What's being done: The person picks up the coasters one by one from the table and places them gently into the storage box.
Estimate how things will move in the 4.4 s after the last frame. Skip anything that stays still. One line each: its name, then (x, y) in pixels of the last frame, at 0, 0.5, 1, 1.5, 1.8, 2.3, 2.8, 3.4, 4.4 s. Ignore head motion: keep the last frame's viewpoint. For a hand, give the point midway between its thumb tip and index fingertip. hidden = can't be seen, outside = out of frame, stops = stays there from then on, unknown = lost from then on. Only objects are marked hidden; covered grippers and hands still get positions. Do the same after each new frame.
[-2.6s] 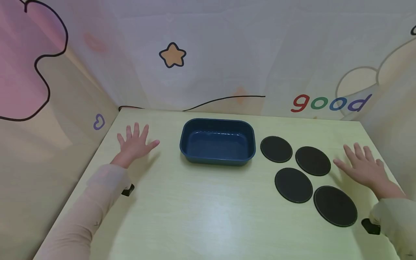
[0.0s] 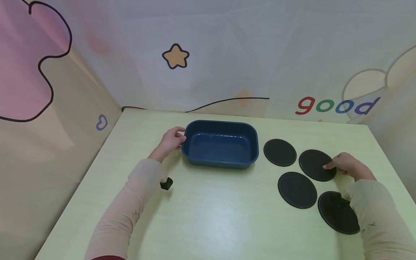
round black coaster: (317, 165) (320, 161) (324, 157) (309, 143) (290, 137) (260, 136) (236, 138) (221, 143) (219, 147)

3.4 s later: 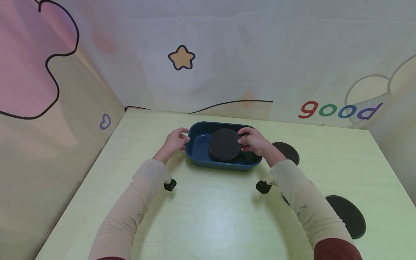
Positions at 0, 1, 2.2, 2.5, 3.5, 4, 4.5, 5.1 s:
right hand: (238, 137) (236, 140) (278, 137) (281, 139) (285, 146) (285, 148) (285, 150) (289, 146)

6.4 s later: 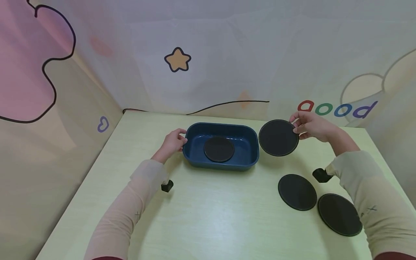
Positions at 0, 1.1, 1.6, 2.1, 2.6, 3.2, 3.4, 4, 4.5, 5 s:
round black coaster: (279, 137) (232, 135) (220, 142) (218, 145) (219, 147) stops
right hand: (288, 127) (246, 129) (234, 135) (232, 138) (232, 140) (234, 139) (236, 138) (258, 139) (274, 153) (287, 161)

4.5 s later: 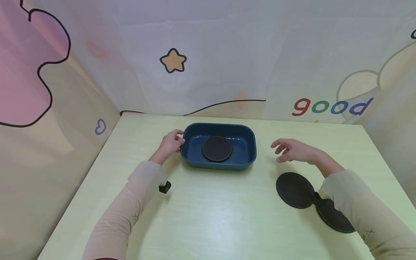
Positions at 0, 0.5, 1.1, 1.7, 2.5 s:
right hand: (271, 152) (284, 160) (293, 170) (294, 176) (298, 171)

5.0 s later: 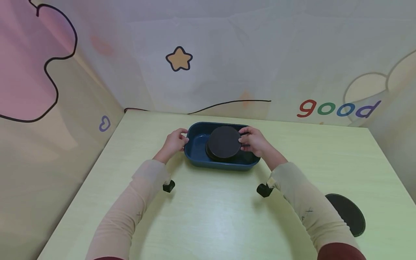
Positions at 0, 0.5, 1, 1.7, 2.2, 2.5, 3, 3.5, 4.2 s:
round black coaster: (346, 214) (346, 214) (346, 214) (346, 214) (346, 214) (346, 214) (346, 214) (346, 214) (355, 221)
right hand: (239, 135) (235, 139) (234, 140) (239, 138) (265, 148) (286, 156) (309, 167) (322, 181) (332, 194)

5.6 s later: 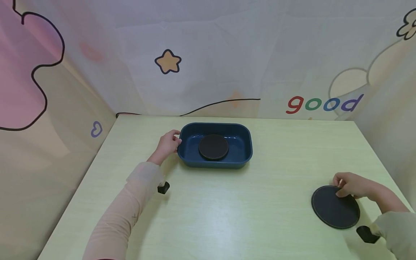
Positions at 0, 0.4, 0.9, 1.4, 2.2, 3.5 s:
round black coaster: (335, 207) (336, 206) (318, 180) (286, 149) (239, 136) (210, 142)
right hand: (330, 188) (331, 184) (323, 163) (298, 138) (255, 128) (226, 136)

